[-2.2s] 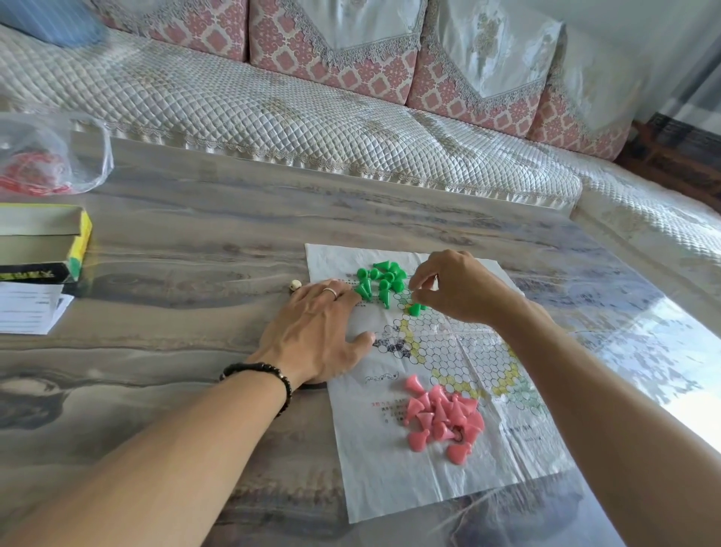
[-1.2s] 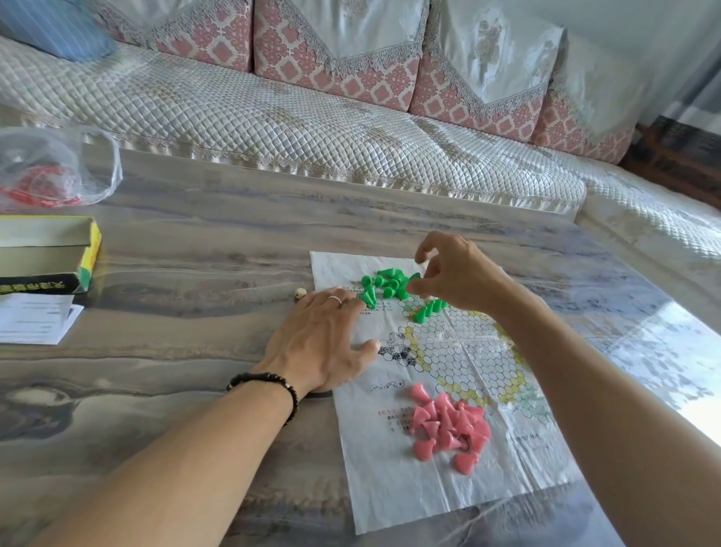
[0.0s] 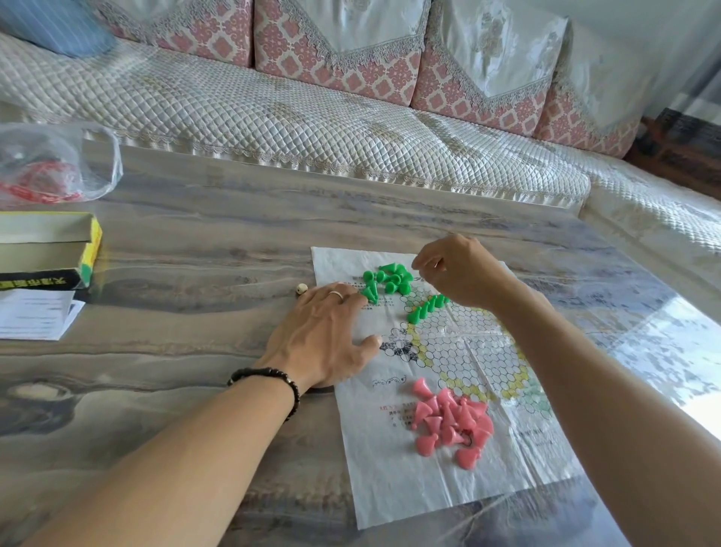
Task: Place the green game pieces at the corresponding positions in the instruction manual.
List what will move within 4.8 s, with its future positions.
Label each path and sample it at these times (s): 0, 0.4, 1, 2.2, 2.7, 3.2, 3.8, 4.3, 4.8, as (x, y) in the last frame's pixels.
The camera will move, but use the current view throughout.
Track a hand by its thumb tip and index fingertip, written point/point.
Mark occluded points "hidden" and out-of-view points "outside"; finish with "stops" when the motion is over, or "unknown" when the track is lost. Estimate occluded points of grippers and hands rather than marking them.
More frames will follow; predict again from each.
green cone game piece: (404, 289) (401, 286) (394, 273) (433, 292) stops
green cone game piece: hidden hidden hidden (398, 272) (399, 273) (421, 248) (426, 275) (426, 294) (425, 296)
right hand: (426, 262)/(412, 263) (395, 278)/(394, 280) (401, 272)/(395, 272) (441, 279)/(430, 283) (416, 272)/(390, 267) (421, 253)/(414, 245) (439, 268)/(425, 269) (430, 283)/(421, 283) (430, 288)/(422, 288)

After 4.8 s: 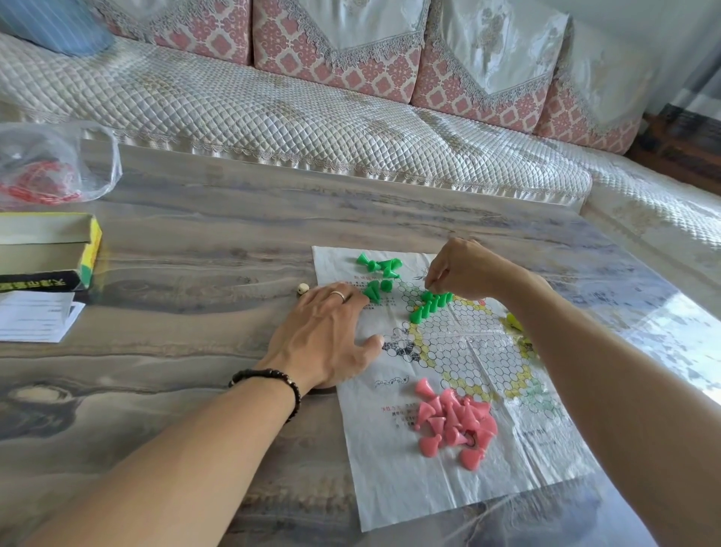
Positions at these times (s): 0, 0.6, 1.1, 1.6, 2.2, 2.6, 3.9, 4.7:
green cone game piece: (390, 274) (389, 270) (418, 256) (421, 283) (418, 300) stops
green cone game piece: hidden hidden (390, 265) (390, 265) (390, 265) (390, 265) (419, 279) (412, 303)
right hand: (432, 287)/(424, 288) (389, 270)/(383, 266) (427, 249)/(420, 258) (427, 271)/(418, 276) (423, 289)/(412, 286) (408, 255)/(392, 246) (414, 273)/(413, 272) (419, 291)/(410, 293)

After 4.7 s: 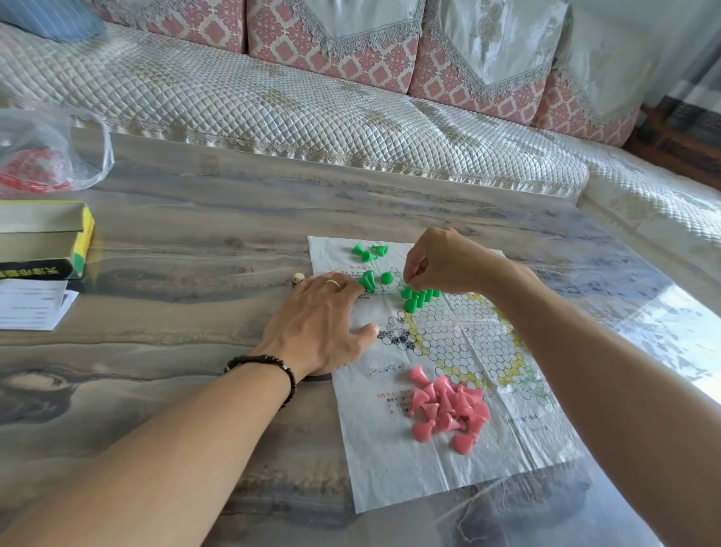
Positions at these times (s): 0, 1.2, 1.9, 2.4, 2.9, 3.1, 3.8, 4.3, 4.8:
small cream die: (297, 279) (297, 279) (297, 279) (297, 279) (297, 279) (297, 279) (297, 279) (297, 279) (268, 266)
green cone game piece: (386, 277) (397, 259) (417, 275) stops
green cone game piece: (368, 277) (368, 277) (368, 277) (368, 277) (382, 264) (396, 242) (410, 269) (408, 281) hidden
right hand: (415, 281)/(405, 282) (399, 248)/(393, 252) (426, 265)/(420, 265) (386, 253)/(380, 256) (378, 251)/(378, 256) (399, 247)/(395, 245) (421, 260)/(410, 266) (415, 271)/(408, 273) (368, 273)/(364, 270)

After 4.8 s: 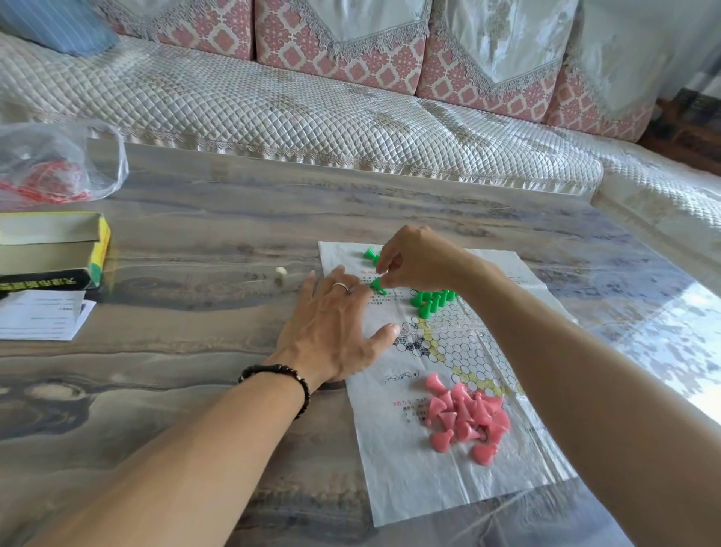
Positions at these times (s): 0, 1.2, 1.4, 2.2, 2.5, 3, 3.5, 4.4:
small cream die: (281, 273) (153, 228) stops
green cone game piece: (377, 285) (413, 277) (414, 286) stops
green cone game piece: (377, 260) (377, 260) (377, 260) (377, 258) (380, 262) (417, 247) (417, 268) (417, 274)
right hand: (381, 278)/(376, 275) (421, 269)/(416, 272) (415, 276)/(412, 277) (386, 254)/(375, 253) (387, 260)/(380, 256) (418, 249)/(418, 251) (425, 254)/(416, 263) (387, 245)/(383, 245)

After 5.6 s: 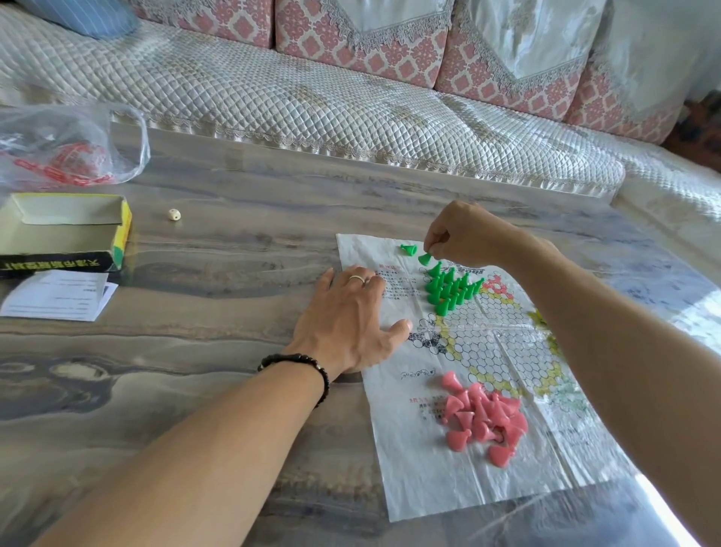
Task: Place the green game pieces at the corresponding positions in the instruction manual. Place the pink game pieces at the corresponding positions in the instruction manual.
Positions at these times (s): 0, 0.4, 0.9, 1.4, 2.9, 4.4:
green cone game piece: (425, 258) (427, 277) stops
green cone game piece: (409, 249) (409, 249) (409, 249) (413, 241) (429, 269) (429, 269)
pink cone game piece: (451, 382) (451, 382) (451, 382) (451, 382) (451, 382) (470, 363)
left hand: (411, 318)/(380, 288) (410, 317)/(379, 292) (409, 317)/(381, 286) (409, 316)/(382, 282) (416, 334)/(398, 290) (421, 383)/(393, 314)
right hand: (439, 243)/(434, 253) (443, 257)/(441, 262) (424, 230)/(425, 238) (417, 223)/(402, 230) (448, 300)/(440, 298) (472, 363)/(467, 342)

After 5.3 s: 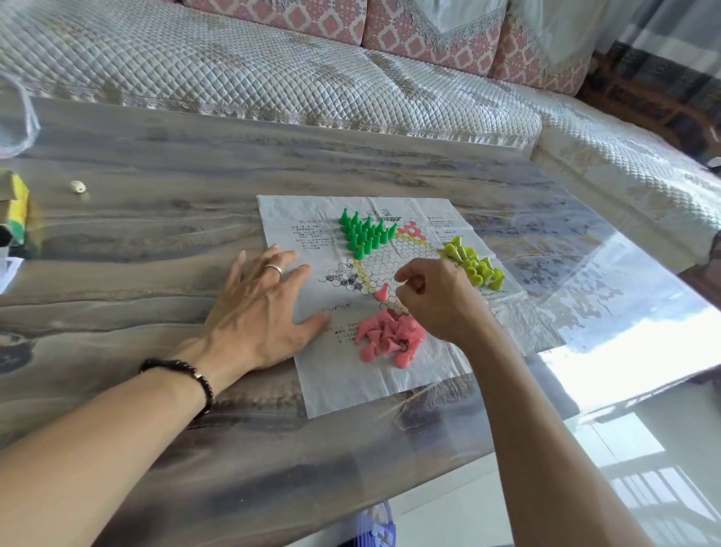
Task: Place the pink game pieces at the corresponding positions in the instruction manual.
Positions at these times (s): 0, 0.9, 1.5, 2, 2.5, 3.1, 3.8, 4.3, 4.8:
pink cone game piece: (385, 317) (382, 318) (395, 295) stops
pink cone game piece: hidden hidden (408, 324) (408, 322) (427, 294) (407, 298) stops
pink cone game piece: hidden hidden (424, 343) (424, 343) (424, 343) (424, 343) (433, 344) (443, 301) (421, 305)
left hand: (332, 310)/(308, 262) (328, 312)/(306, 278) stops
right hand: (403, 286)/(395, 280) (383, 313)/(383, 313) (398, 299)/(392, 295) (411, 318)/(408, 315) (428, 298)/(419, 292) (403, 304)/(405, 289) (435, 344)/(428, 339) (439, 297)/(437, 289) (420, 301)/(419, 291)

